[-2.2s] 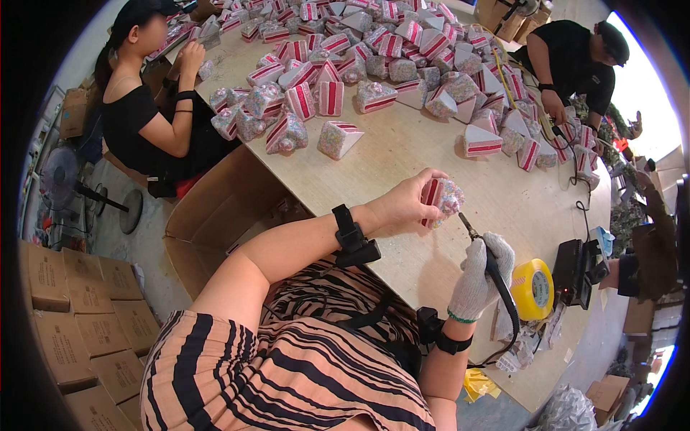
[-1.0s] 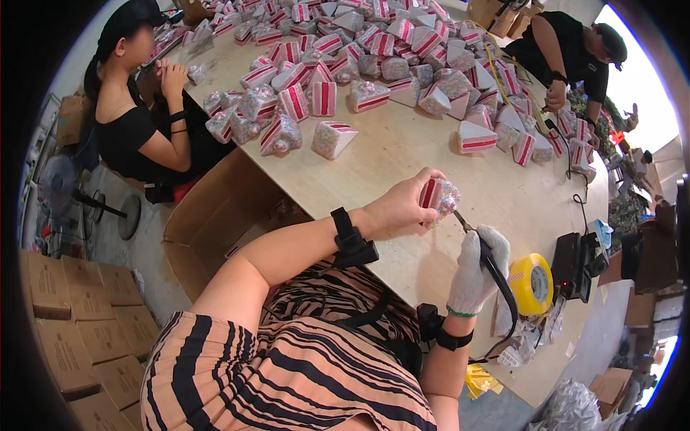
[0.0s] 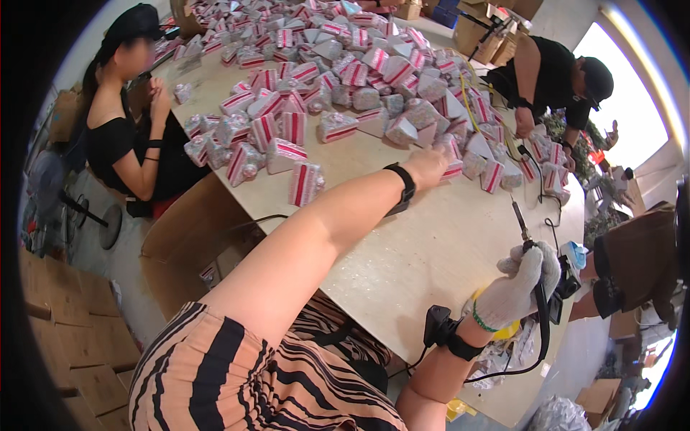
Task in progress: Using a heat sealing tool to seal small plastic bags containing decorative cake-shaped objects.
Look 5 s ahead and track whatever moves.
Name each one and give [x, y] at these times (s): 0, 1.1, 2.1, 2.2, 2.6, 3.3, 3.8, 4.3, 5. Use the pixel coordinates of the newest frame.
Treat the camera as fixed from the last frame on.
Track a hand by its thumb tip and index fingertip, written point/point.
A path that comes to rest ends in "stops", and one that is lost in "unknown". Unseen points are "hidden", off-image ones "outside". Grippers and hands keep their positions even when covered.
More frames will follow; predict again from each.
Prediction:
heat sealing iron with black handle: [532, 253] [442, 244] [443, 247] [443, 247] [443, 247] [468, 252] [470, 251] [467, 255] [464, 255]
wrapped cake slice ornament: [450, 162] [383, 204] [384, 206] [384, 206] [384, 206] [357, 192] [312, 183] stops
left hand: [442, 180]/[451, 155] [385, 211]/[387, 193] [386, 213]/[389, 196] [386, 213]/[389, 196] [387, 213]/[388, 197] [372, 209]/[367, 188] [361, 159]/[350, 133] [329, 103]/[330, 92] [309, 99]/[312, 88]
right hand: [533, 254]/[537, 248] [437, 234]/[438, 231] [434, 233]/[436, 232] [434, 234]/[436, 232] [431, 233]/[436, 231] [467, 236]/[462, 235] [471, 238]/[466, 240] [464, 244]/[467, 241] [459, 248]/[467, 243]

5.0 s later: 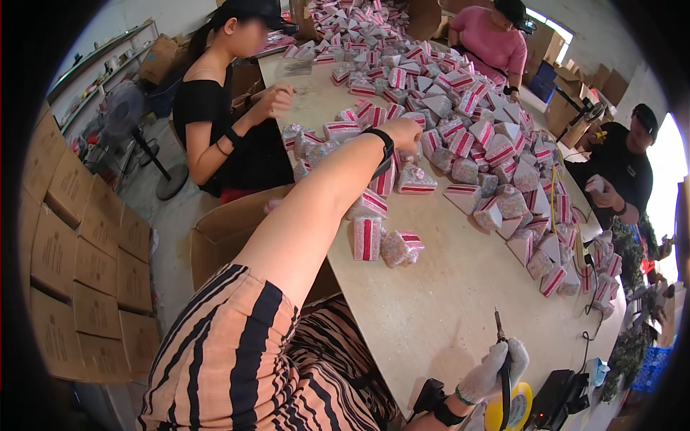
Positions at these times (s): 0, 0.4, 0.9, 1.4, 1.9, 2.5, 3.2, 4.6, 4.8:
heat sealing iron with black handle: [505, 353] [503, 353] [503, 354] [505, 352] [515, 357] [512, 351] [493, 350] hidden [482, 344]
wrapped cake slice ornament: [402, 249] [402, 249] [402, 249] [402, 249] [351, 276] hidden hidden hidden hidden
wrapped cake slice ornament: hidden hidden [407, 151] [468, 171] [500, 192] [448, 196] [456, 286] [450, 288] [449, 289]
wrapped cake slice ornament: [463, 198] [463, 198] [463, 198] [469, 209] [484, 222] [394, 217] stops
left hand: [411, 151]/[415, 140] [408, 146]/[410, 138] [409, 145]/[410, 139] [470, 214]/[481, 195] [492, 206]/[493, 180] [443, 212]/[450, 194] [446, 283]/[453, 265] [441, 283]/[445, 270] [441, 283]/[445, 270]
right hand: [503, 346]/[511, 343] [503, 345]/[511, 342] [504, 346]/[511, 344] [504, 344]/[511, 340] [519, 352]/[525, 348] [514, 348]/[522, 344] [494, 343]/[499, 337] unknown

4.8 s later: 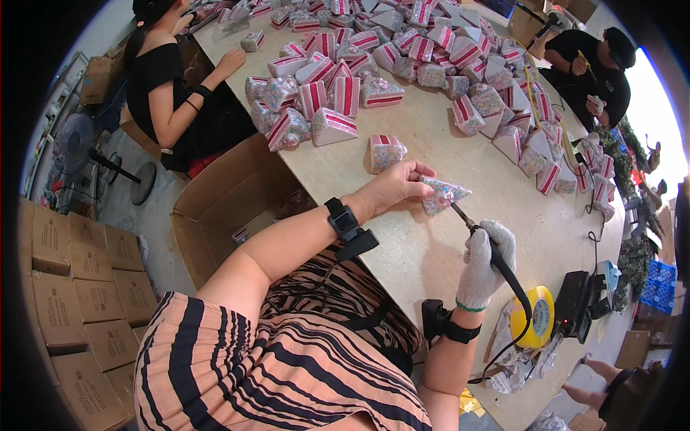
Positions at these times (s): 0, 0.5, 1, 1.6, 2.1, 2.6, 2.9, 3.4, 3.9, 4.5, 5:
heat sealing iron with black handle: [491, 248] [489, 245] [508, 251] [514, 258] [499, 250] [497, 245] [497, 244] [497, 245] [497, 245] [511, 255] [516, 248]
wrapped cake slice ornament: [442, 195] [444, 196] [347, 104] stops
wrapped cake slice ornament: [467, 115] [467, 115] [467, 115] [476, 148] [462, 188] [459, 186] [459, 186] [459, 186] [461, 186] [435, 170] [413, 162]
left hand: [432, 190]/[433, 177] [433, 194]/[434, 179] [404, 135]/[404, 114] [474, 153]/[468, 139] [459, 180]/[454, 174] [457, 182]/[448, 173] [457, 183]/[448, 173] [456, 183]/[447, 174] [458, 189]/[446, 175] [430, 165]/[423, 149] [464, 111]/[463, 92]
right hand: [477, 234]/[483, 230] [480, 232]/[484, 228] [503, 239]/[506, 236] [514, 249]/[521, 245] [491, 237]/[499, 234] [487, 233]/[494, 230] [487, 232]/[495, 229] unknown

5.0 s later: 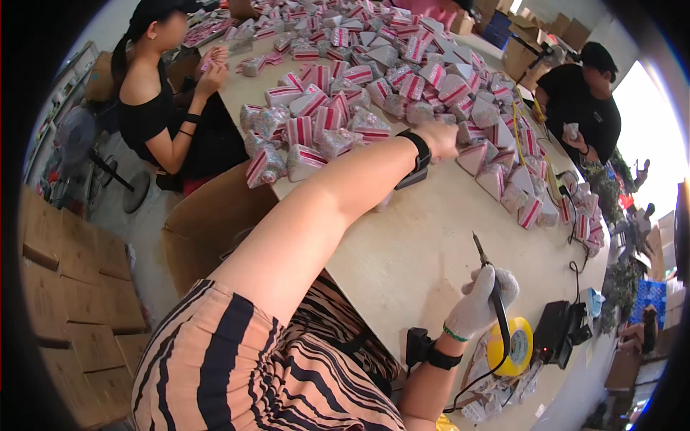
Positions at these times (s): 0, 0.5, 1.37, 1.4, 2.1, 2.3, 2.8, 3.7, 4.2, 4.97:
heat sealing iron with black handle: [492, 282] [495, 275] [478, 281] [478, 282] [476, 281] [477, 281] [476, 282] [491, 288] [498, 292] [494, 287]
wrapped cake slice ornament: [380, 191] [349, 176] stops
wrapped cake slice ornament: [447, 131] [436, 154] [438, 228] [438, 228] [437, 228] [438, 227] [440, 228] [408, 190] [406, 185] [403, 179]
wrapped cake slice ornament: [472, 158] [472, 158] [472, 158] [472, 158] [472, 158] [472, 158] [472, 158] [472, 158] [486, 154] [467, 225]
left hand: [449, 149]/[450, 129] [433, 142]/[439, 132] [428, 225]/[430, 209] [428, 225]/[430, 210] [428, 233]/[429, 218] [428, 233]/[430, 218] [428, 237]/[433, 221] [409, 187]/[408, 171] [482, 156]/[485, 146] [468, 217]/[471, 207]
right hand: [490, 269]/[495, 272] [490, 269]/[501, 263] [470, 272]/[479, 268] [469, 272]/[478, 268] [465, 271]/[473, 268] [466, 270]/[473, 269] [466, 271]/[472, 270] [487, 277]/[490, 275] [500, 285]/[505, 281] [490, 275]/[496, 273]

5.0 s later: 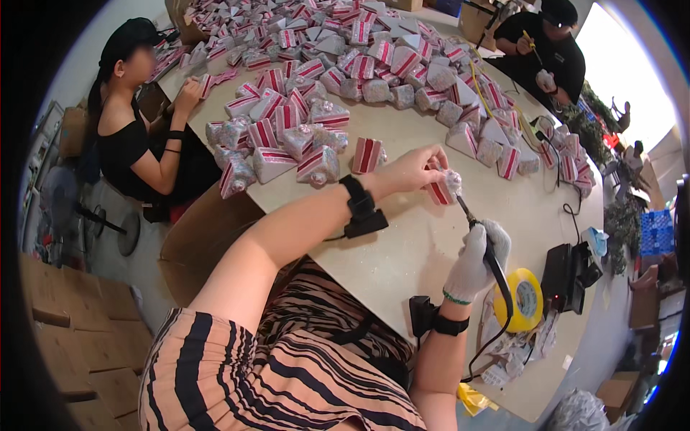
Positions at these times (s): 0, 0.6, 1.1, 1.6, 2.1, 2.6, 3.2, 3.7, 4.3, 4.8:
wrapped cake slice ornament: [444, 186] [434, 196] [434, 197] [435, 197] [435, 197] [426, 196] [364, 188] [348, 186] stops
left hand: [443, 178]/[444, 168] [425, 201]/[423, 195] [421, 204]/[421, 197] [422, 205]/[420, 198] [422, 206]/[422, 200] [418, 200]/[415, 194] [356, 178]/[351, 169] [346, 141]/[335, 135] [330, 331]/[320, 322] [332, 324]/[327, 316]
right hand: [477, 230]/[483, 227] [472, 227]/[475, 225] [468, 228]/[473, 229] [468, 228]/[472, 229] [466, 230]/[470, 230] [470, 230]/[474, 229] [488, 230]/[488, 229] [488, 230]/[489, 228] [489, 228]/[488, 226] [485, 236]/[487, 235]

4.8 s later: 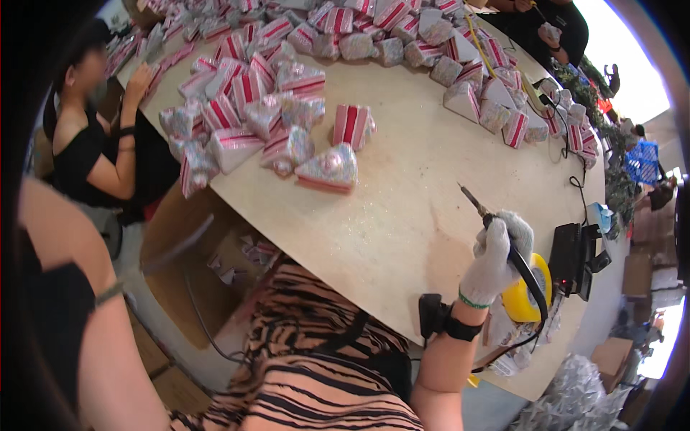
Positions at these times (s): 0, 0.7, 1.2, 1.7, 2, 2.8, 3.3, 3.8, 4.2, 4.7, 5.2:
heat sealing iron with black handle: [500, 233] [493, 239] [492, 234] [494, 234] [490, 233] [496, 239] [509, 242] [509, 237] [516, 243] [487, 249] [470, 243]
wrapped cake slice ornament: [461, 100] [461, 100] [461, 100] [461, 100] [461, 100] [461, 105] [449, 168] [446, 210] [457, 230] [407, 159] [401, 174]
left hand: [327, 352]/[319, 341] [301, 249]/[303, 234] [190, 128]/[218, 109] [272, 165]/[290, 150] [323, 150]/[348, 138] [449, 98]/[458, 77] [440, 162]/[453, 143] [451, 189]/[449, 196] [461, 240]/[454, 220] [389, 142]/[415, 155] [387, 151]/[410, 168]
right hand: [498, 225]/[501, 223] [493, 231]/[493, 233] [482, 222]/[490, 218] [483, 219]/[492, 216] [482, 218]/[493, 214] [488, 225]/[501, 223] [502, 229]/[512, 226] [505, 223]/[512, 219] [513, 226]/[522, 224] [479, 234]/[486, 230] [455, 231]/[465, 226]

